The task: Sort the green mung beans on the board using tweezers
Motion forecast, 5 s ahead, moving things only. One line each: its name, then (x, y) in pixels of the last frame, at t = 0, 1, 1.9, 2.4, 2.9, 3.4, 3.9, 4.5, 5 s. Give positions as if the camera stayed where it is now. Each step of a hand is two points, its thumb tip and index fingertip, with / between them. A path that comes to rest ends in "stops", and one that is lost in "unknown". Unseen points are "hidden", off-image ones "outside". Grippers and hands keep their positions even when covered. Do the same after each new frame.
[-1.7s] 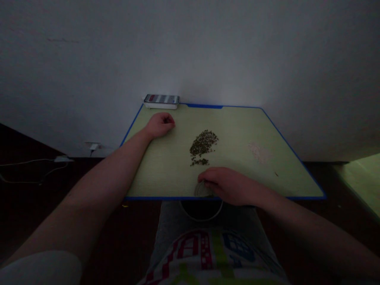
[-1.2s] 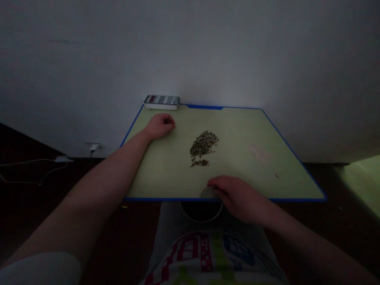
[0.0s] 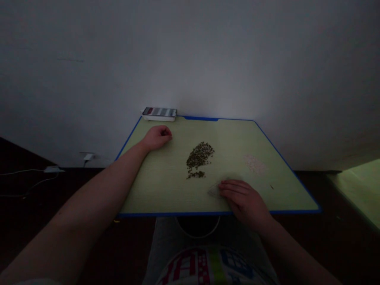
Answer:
clear semicircular plastic scraper: (217, 192) (218, 191) (222, 186) (213, 178) (217, 183) (206, 198) (193, 196) (194, 184) (213, 184)
right hand: (228, 195)/(218, 194) (229, 196)/(218, 196) (231, 187)/(222, 184) (222, 179)/(214, 179) (226, 183)/(217, 180) (214, 198)/(205, 190) (209, 206)/(197, 199) (198, 198)/(190, 187) (221, 196)/(212, 187)

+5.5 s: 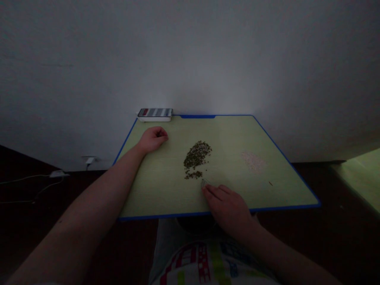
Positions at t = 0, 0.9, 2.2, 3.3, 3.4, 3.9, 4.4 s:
clear semicircular plastic scraper: (204, 185) (232, 167) (233, 166) (208, 183) (208, 183) (201, 180) (201, 186)
right hand: (213, 198)/(202, 189) (234, 175)/(229, 167) (238, 168)/(231, 163) (218, 185)/(206, 185) (217, 186)/(206, 184) (210, 182)/(200, 182) (209, 187)/(201, 186)

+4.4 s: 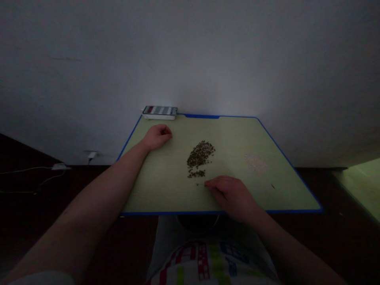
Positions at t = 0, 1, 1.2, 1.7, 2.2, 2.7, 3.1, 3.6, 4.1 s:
clear semicircular plastic scraper: (204, 185) (200, 203) (202, 204) (207, 198) (202, 211) (192, 193) (193, 184) (202, 184) (208, 188)
right hand: (212, 186)/(203, 186) (206, 200)/(199, 192) (208, 202)/(200, 195) (216, 201)/(209, 199) (205, 215)/(195, 218) (198, 207)/(189, 199) (196, 198)/(189, 185) (212, 199)/(200, 188) (220, 203)/(208, 192)

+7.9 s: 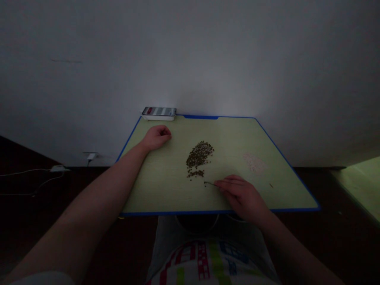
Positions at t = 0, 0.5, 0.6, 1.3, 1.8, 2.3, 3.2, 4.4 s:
clear semicircular plastic scraper: (212, 184) (212, 185) (212, 185) (207, 192) (215, 187) (212, 188) (200, 186) (203, 183)
right hand: (224, 189)/(212, 186) (223, 189)/(213, 185) (224, 190)/(213, 187) (218, 200)/(204, 193) (226, 194)/(212, 188) (223, 192)/(213, 189) (208, 197)/(198, 188) (209, 194)/(201, 184)

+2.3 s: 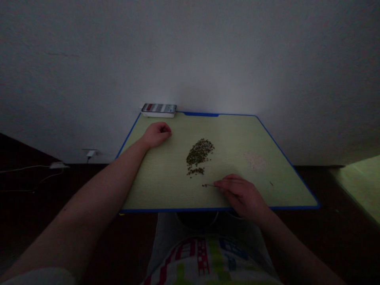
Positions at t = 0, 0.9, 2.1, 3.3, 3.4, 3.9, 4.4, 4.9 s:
clear semicircular plastic scraper: (212, 185) (200, 183) (203, 181) (209, 171) (209, 170) (233, 159) (220, 171) (213, 176)
right hand: (224, 189)/(213, 187) (208, 195)/(198, 186) (209, 191)/(201, 181) (215, 182)/(207, 173) (215, 180)/(207, 170) (236, 165)/(231, 158) (228, 178)/(219, 171) (225, 184)/(212, 178)

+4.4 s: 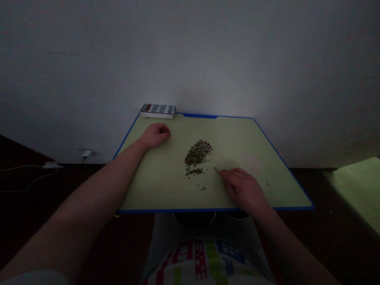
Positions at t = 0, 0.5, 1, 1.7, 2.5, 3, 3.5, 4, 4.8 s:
clear semicircular plastic scraper: (218, 172) (211, 177) (205, 179) (198, 188) (199, 204) (173, 204) (194, 201) (192, 184) (203, 180)
right hand: (226, 179)/(217, 172) (222, 185)/(210, 179) (216, 186)/(203, 180) (205, 185)/(198, 181) (207, 200)/(200, 198) (185, 201)/(170, 199) (208, 202)/(195, 198) (201, 199)/(191, 186) (213, 195)/(201, 182)

